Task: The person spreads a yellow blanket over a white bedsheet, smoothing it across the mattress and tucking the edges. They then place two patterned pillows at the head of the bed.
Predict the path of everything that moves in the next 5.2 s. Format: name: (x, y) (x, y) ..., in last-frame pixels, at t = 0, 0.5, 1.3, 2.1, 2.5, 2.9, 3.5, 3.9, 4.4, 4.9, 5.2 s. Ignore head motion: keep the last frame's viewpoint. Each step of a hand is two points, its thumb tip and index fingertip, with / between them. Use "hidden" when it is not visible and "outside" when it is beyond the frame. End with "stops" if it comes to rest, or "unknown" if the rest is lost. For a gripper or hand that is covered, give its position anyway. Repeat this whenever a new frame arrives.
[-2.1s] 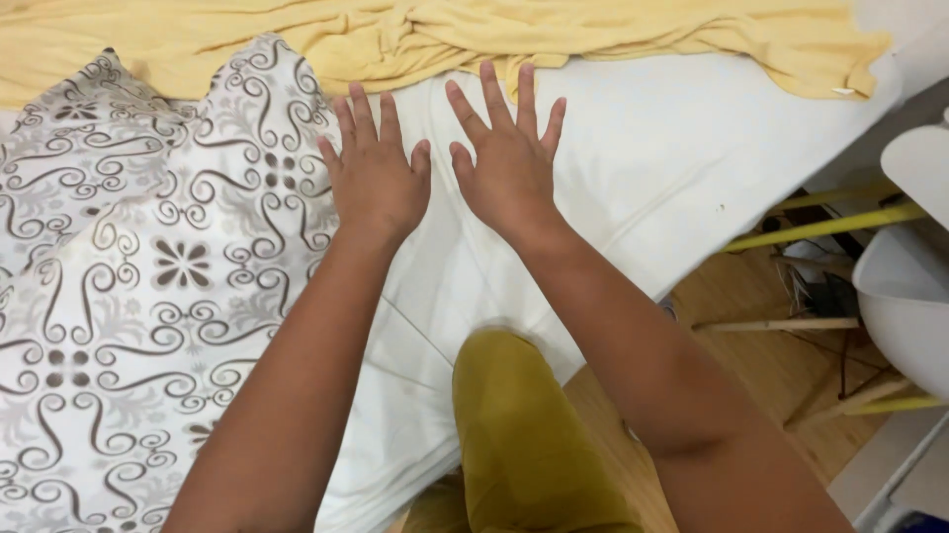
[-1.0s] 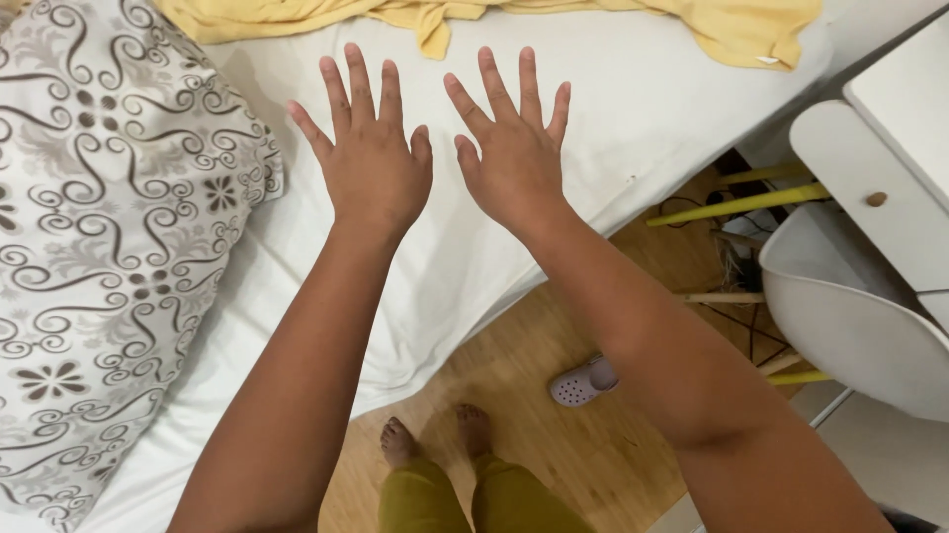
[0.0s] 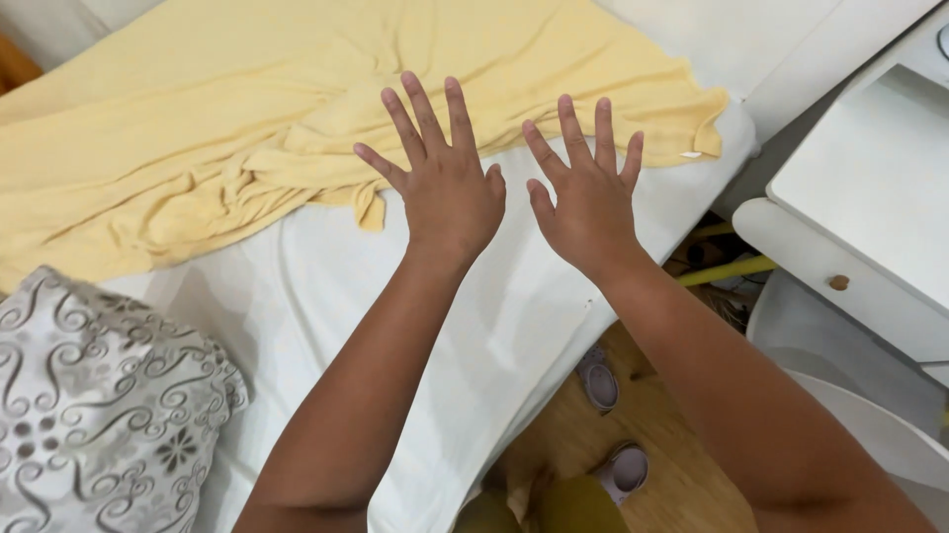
yellow blanket: (311, 101) (311, 101) (311, 101) (553, 52) (567, 64) (571, 55) (569, 55) (561, 61) (577, 65) (563, 65) (544, 60)
left hand: (494, 173)/(445, 84) (568, 139)/(526, 44) (630, 136)/(602, 70) (657, 134)/(642, 136) (678, 131)/(668, 121) (647, 131)/(653, 124) (708, 151)/(694, 147) (697, 138)/(687, 105) (686, 150)/(674, 86) (684, 142)/(661, 104) (686, 147)/(679, 108)
right hand: (531, 186)/(523, 127) (615, 141)/(612, 79) (684, 117)/(679, 65) (679, 151)/(670, 101) (708, 110)/(705, 113) (738, 101)/(734, 84) (798, 77)/(809, 66) (730, 104)/(741, 67) (716, 118)/(702, 102) (720, 104)/(731, 86) (710, 118)/(720, 97)

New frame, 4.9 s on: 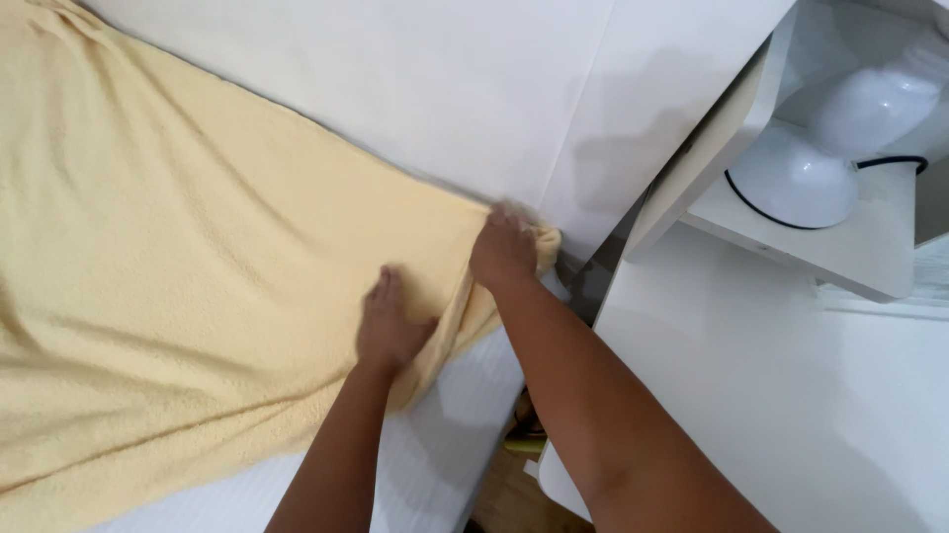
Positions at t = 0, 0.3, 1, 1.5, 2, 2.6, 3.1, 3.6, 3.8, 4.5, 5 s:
yellow blanket: (178, 266) (100, 289) outside outside outside outside outside outside outside outside outside
left hand: (437, 319)/(390, 267) (422, 353)/(394, 295) (177, 531)/(125, 491) outside/(104, 475) (197, 502)/(201, 490) (86, 509)/(103, 458) outside outside outside outside outside
right hand: (486, 240)/(499, 206) (473, 267)/(486, 227) (223, 477)/(156, 418) (225, 511)/(190, 462) (249, 443)/(245, 431) (223, 467)/(239, 483) outside outside outside outside outside

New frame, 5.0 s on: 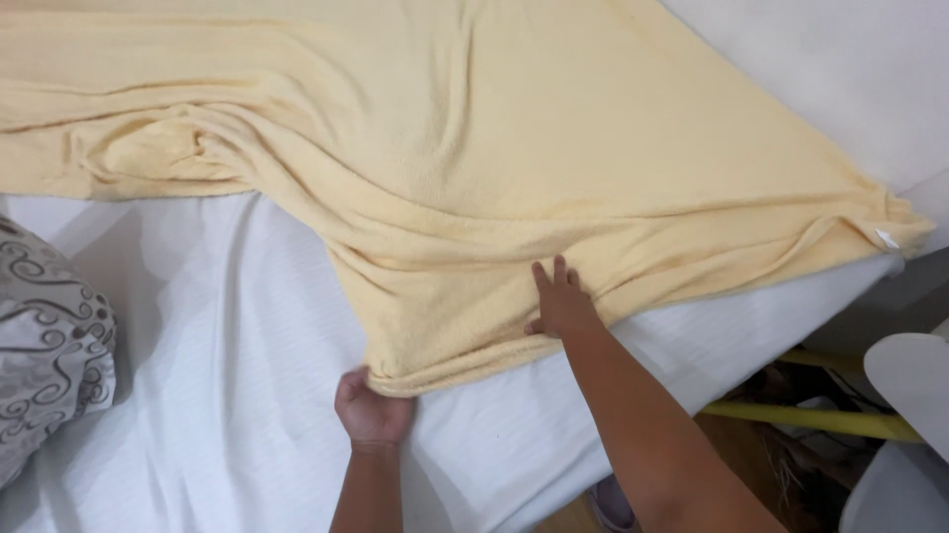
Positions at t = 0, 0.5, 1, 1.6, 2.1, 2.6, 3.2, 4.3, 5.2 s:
yellow blanket: (445, 148) (458, 149) (471, 154) (494, 153) (543, 167) (552, 174) (574, 190) (585, 196) (604, 205)
left hand: (364, 364)/(386, 334) (442, 312)/(473, 299) (446, 343)/(476, 327) (555, 372)/(534, 351) (551, 364)/(550, 349) (592, 410)/(507, 394) (681, 421)/(680, 374) (672, 397)/(657, 390) (709, 415)/(663, 409)
right hand: (528, 334)/(538, 262) (530, 342)/(540, 269) (548, 339)/(571, 275) (656, 331)/(656, 320) (716, 317)/(720, 294) (734, 352)/(731, 325) (783, 344)/(771, 331) (729, 372)/(741, 354) (804, 395)/(794, 384)

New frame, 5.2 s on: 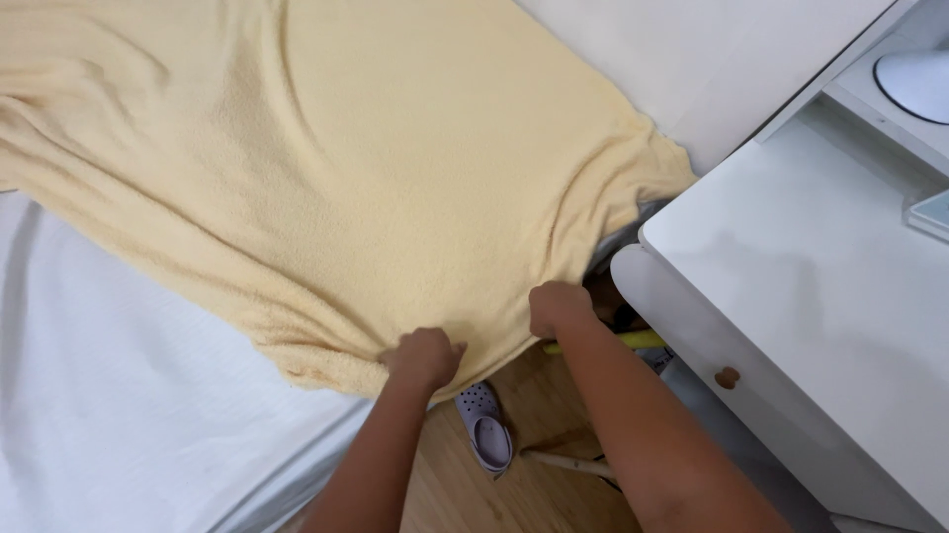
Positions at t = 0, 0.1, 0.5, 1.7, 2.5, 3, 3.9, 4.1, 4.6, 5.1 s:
yellow blanket: (348, 163) (349, 164) (344, 151) (352, 141) (353, 141) (354, 127) (366, 114) (370, 121) (378, 127) (377, 129)
left hand: (466, 347)/(440, 350) (458, 343)/(437, 324) (444, 290)/(399, 237) (356, 197)/(331, 180) (374, 176)/(361, 135) (380, 177)/(366, 136) (386, 179)/(370, 141) (386, 177)/(372, 138) (382, 171)/(373, 152) (374, 165)/(365, 143)
right hand: (548, 319)/(546, 313) (530, 294)/(537, 275) (455, 272)/(463, 187) (419, 209)/(438, 138) (427, 200)/(419, 127) (427, 199)/(422, 128) (430, 199)/(424, 128) (432, 199)/(426, 130) (410, 171)/(429, 136) (409, 130)/(425, 100)

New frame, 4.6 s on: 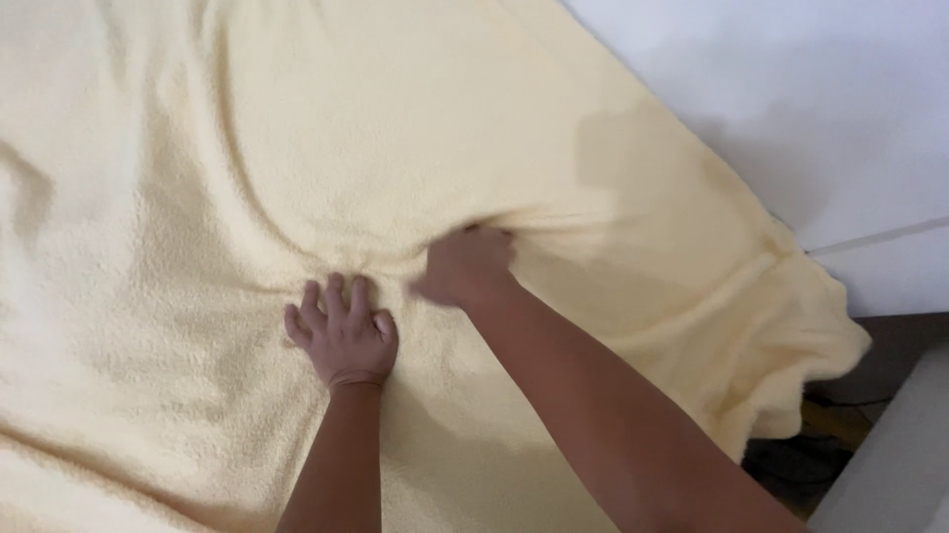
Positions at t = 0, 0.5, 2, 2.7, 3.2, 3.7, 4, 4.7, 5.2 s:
yellow blanket: (363, 244) (361, 258) (255, 365) (348, 330) (343, 386) (294, 482) outside outside outside
left hand: (375, 314)/(359, 280) (362, 315)/(345, 278) outside outside/(292, 502) outside outside outside outside outside
right hand: (418, 318)/(440, 242) (413, 255)/(433, 201) outside/(298, 490) outside/(298, 496) outside/(294, 494) outside outside outside outside

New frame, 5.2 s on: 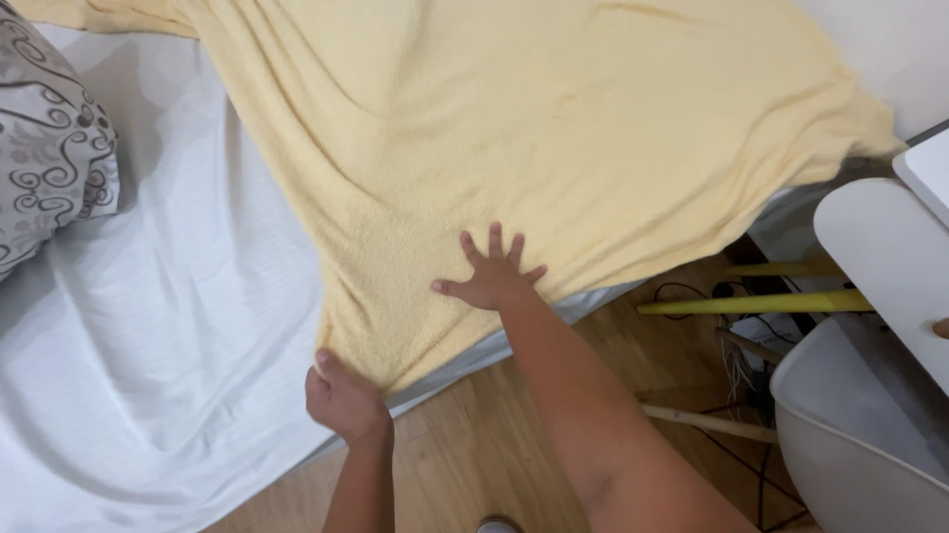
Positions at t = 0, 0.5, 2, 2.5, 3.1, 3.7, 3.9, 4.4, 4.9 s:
yellow blanket: (497, 126) (501, 125) (457, 149) (473, 147) (469, 152) (448, 160) (430, 172) (449, 179) (452, 166)
left hand: (321, 355)/(349, 371) (333, 290)/(348, 272) (239, 356)/(283, 324) (343, 382)/(338, 367) (376, 401)/(292, 342) (379, 416)/(353, 356) (386, 418)/(352, 359) (395, 418)/(360, 360) (396, 418)/(363, 360)
right hand: (431, 287)/(467, 232) (430, 302)/(465, 234) (429, 304)/(465, 235) (434, 297)/(467, 235) (439, 294)/(474, 248) (405, 375)/(466, 298) (408, 380)/(467, 302) (459, 424)/(469, 308) (491, 351)/(477, 312)

